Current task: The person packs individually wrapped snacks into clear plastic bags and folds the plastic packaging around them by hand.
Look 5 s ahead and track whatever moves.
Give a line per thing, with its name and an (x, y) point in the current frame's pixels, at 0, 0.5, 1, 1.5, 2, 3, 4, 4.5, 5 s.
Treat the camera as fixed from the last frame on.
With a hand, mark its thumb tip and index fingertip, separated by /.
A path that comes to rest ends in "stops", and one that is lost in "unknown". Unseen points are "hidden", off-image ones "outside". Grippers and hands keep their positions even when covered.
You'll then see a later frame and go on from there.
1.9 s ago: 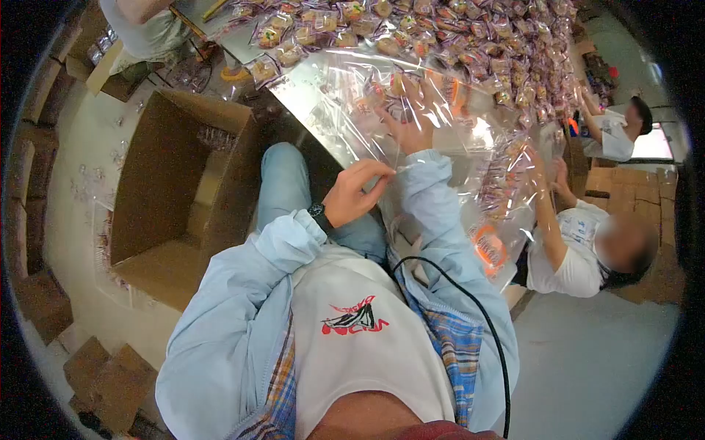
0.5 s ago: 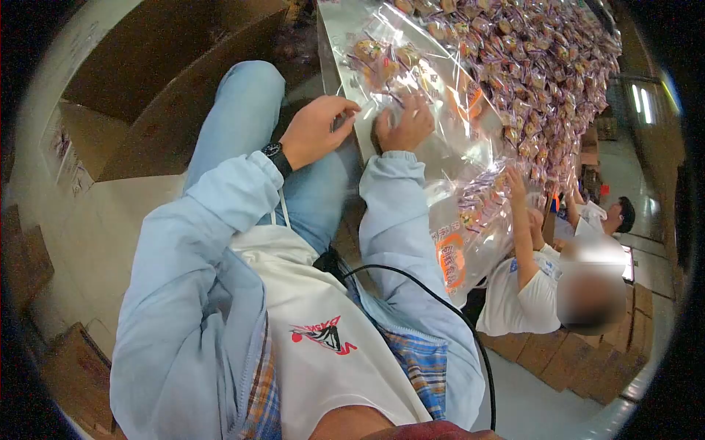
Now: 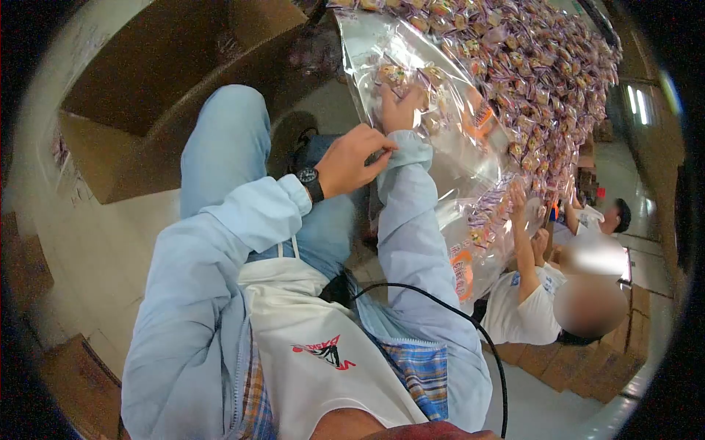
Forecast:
clear plastic bag with orange logo: (419, 99) (412, 81) (406, 75) (412, 73) (425, 71) (409, 84) (431, 82) (423, 82) (429, 79)
wrapped pastry with red topping: (391, 77) (382, 60) (371, 68) (370, 59) (365, 40) (353, 33) (386, 47) (345, 49) (369, 46)
left hand: (386, 157)/(392, 147) (341, 64)/(317, 62) (366, 57)/(332, 39) (420, 120)/(426, 117) (431, 117)/(438, 108) (340, 59)/(338, 61) (401, 50)/(372, 45) (364, 57)/(332, 50) (383, 59)/(341, 42)
right hand: (384, 87)/(413, 84) (378, 84)/(397, 78) (365, 92)/(379, 69) (374, 85)/(397, 57) (355, 60)/(376, 49) (355, 59)/(368, 51) (399, 82)/(401, 53) (363, 68)/(369, 49) (393, 59)/(422, 42)

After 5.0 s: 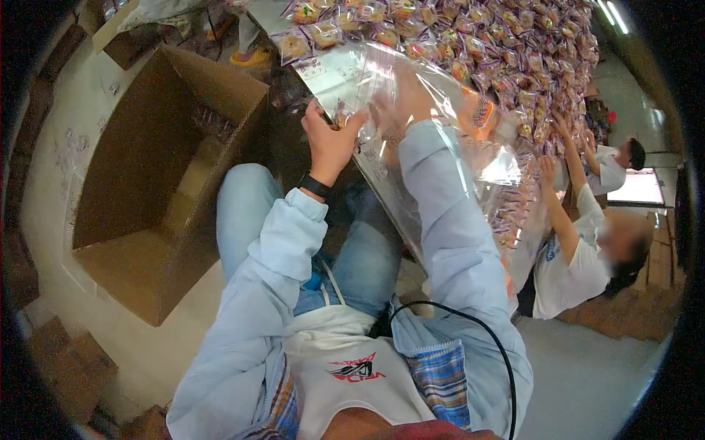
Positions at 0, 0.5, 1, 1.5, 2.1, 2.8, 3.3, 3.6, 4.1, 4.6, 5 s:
clear plastic bag with orange logo: (419, 112) (439, 109) (420, 111) (418, 113) (418, 114) (416, 115) (417, 114) (418, 115) (415, 118) (414, 115) (420, 113)
wrapped pastry with red topping: (345, 119) (383, 110) (354, 104) (360, 106) (350, 93) (340, 92) (337, 92) (334, 85) (325, 90) (315, 102) (338, 97)
left hand: (364, 114)/(314, 102) (401, 103)/(344, 89) (362, 107)/(316, 79) (369, 107)/(312, 78) (316, 65)/(314, 71) (416, 135)/(414, 121) (402, 195)/(408, 174) (431, 185)/(446, 168) (426, 198)/(444, 182) (429, 192)/(444, 176) (445, 201)/(460, 188)
right hand: (375, 99)/(398, 65) (436, 94)/(444, 58) (367, 135)/(367, 96) (378, 122)/(378, 100) (347, 101)/(364, 81) (352, 107)/(362, 84) (348, 107)/(354, 87) (338, 99)/(349, 79) (324, 111)/(338, 83) (336, 117)/(331, 90) (341, 117)/(348, 90)

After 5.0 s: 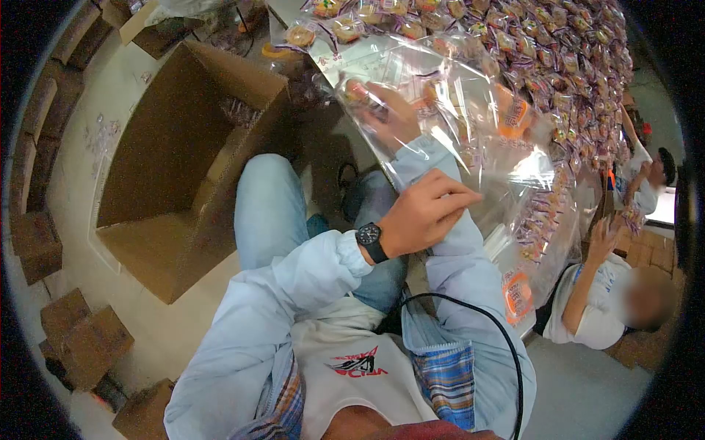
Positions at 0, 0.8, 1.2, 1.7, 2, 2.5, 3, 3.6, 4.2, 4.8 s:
wrapped pastry with red topping: (355, 92) (361, 95) (363, 92) (356, 78) (362, 78) (357, 82) (360, 82) (349, 85) (346, 75) (339, 74)
wrapped pastry with green and red topping: (431, 93) (446, 97) (382, 80) (367, 70) (382, 73) (378, 74) (375, 68) (375, 68) hidden hidden
pastry in purple-edged wrapper: (456, 125) (456, 125) (456, 125) (456, 125) (456, 125) (456, 125) (444, 114) (383, 100) (351, 100) (356, 80)
left hand: (458, 209)/(475, 197) (359, 122)/(344, 91) (366, 125)/(347, 85) (366, 125)/(352, 86) (371, 127)/(349, 89) (360, 105)/(339, 83) (350, 113)/(338, 95) (358, 109)/(331, 83) (362, 76)/(323, 49) (351, 79)/(326, 51)
right hand: (358, 113)/(366, 85) (435, 103)/(460, 91) (389, 106)/(409, 76) (378, 92)/(389, 57) (378, 100)/(396, 69) (376, 100)/(392, 74) (441, 113)/(448, 92) (412, 98)/(413, 82) (381, 117)/(390, 88) (373, 109)/(373, 82)

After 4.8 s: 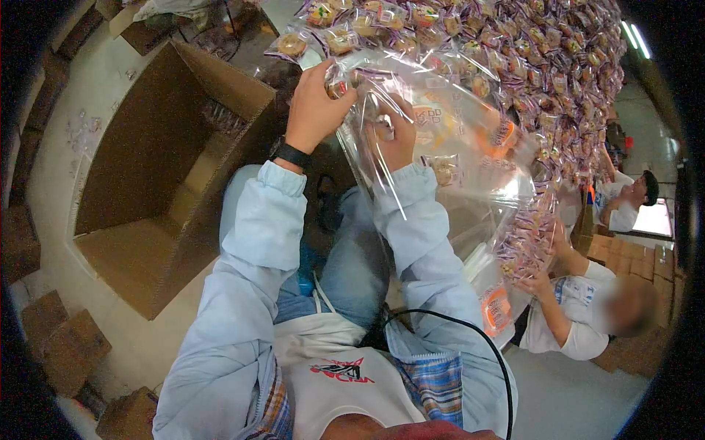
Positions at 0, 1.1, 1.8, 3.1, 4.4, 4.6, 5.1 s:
clear plastic bag with orange logo: (427, 130) (425, 128) (430, 119) (434, 123) (444, 128) (440, 130) (441, 140)
wrapped pastry with red topping: (338, 85) (354, 90) (351, 83) (358, 80) (373, 99) (371, 98) (381, 101)
pastry in purple-edged wrapper: (377, 92) (403, 86) hidden hidden hidden hidden (438, 121)
left hand: (352, 90)/(328, 60) (368, 119)/(315, 60) (367, 108)/(313, 62) (347, 100)/(308, 76) (386, 121)/(356, 85) (379, 123)/(348, 86) (387, 126)/(365, 91)
right hand: (370, 123)/(374, 96) (373, 97)/(378, 67) (360, 110)/(370, 74) (368, 104)/(384, 69) (403, 111)/(425, 92) (396, 121)/(416, 104) (411, 143)/(427, 117)

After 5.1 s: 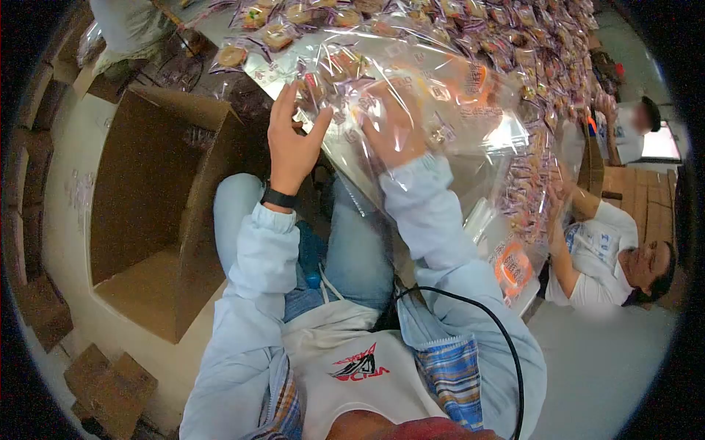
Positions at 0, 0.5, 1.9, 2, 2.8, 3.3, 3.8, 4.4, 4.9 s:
clear plastic bag with orange logo: (405, 104) (391, 106) (362, 112) (365, 118) (387, 114) (387, 117) (396, 107) stops
wrapped pastry with red topping: (313, 90) (296, 98) stops
pastry in purple-edged wrapper: (355, 99) (340, 67) stops
pastry in purple-edged wrapper: (439, 134) (425, 138) (346, 53) (345, 55) (348, 52) (362, 60) stops
left hand: (329, 112)/(298, 83) (425, 222)/(429, 173) (379, 206)/(386, 191) (379, 210)/(386, 197) (340, 225)/(342, 218) (241, 225)/(228, 207) (243, 222)/(227, 201) (249, 217)/(236, 197) (247, 211)/(236, 195)
right hand: (364, 120)/(374, 89) (417, 140)/(426, 111) (339, 70)/(343, 48) (336, 79)/(340, 60) (347, 71)/(365, 47) (430, 136)/(422, 110) (523, 62)/(529, 54) (412, 16)/(439, 0) (432, 23)/(450, 11)

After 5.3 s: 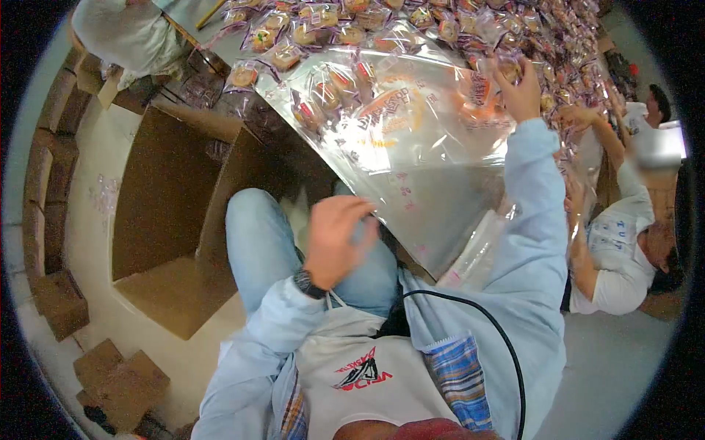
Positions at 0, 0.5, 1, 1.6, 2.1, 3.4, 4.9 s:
clear plastic bag with orange logo: (397, 126) (408, 139) (411, 145) (405, 158) (413, 145) (390, 117) (371, 138)
handful of wrapped pastries: (507, 70) (541, 234) (448, 271) (434, 220) (420, 201) (393, 73) (379, 87)
left hand: (370, 223)/(371, 207) (398, 209)/(408, 181) (366, 200)/(369, 193) (359, 198)/(353, 191) (373, 185)/(366, 174) (368, 191)/(362, 182) (331, 237)/(325, 231)
right hand: (494, 68)/(518, 57) (562, 217)/(571, 205) (474, 268)/(467, 247) (457, 216)/(448, 197) (405, 200)/(406, 190) (373, 74)/(389, 46) (371, 96)/(372, 82)

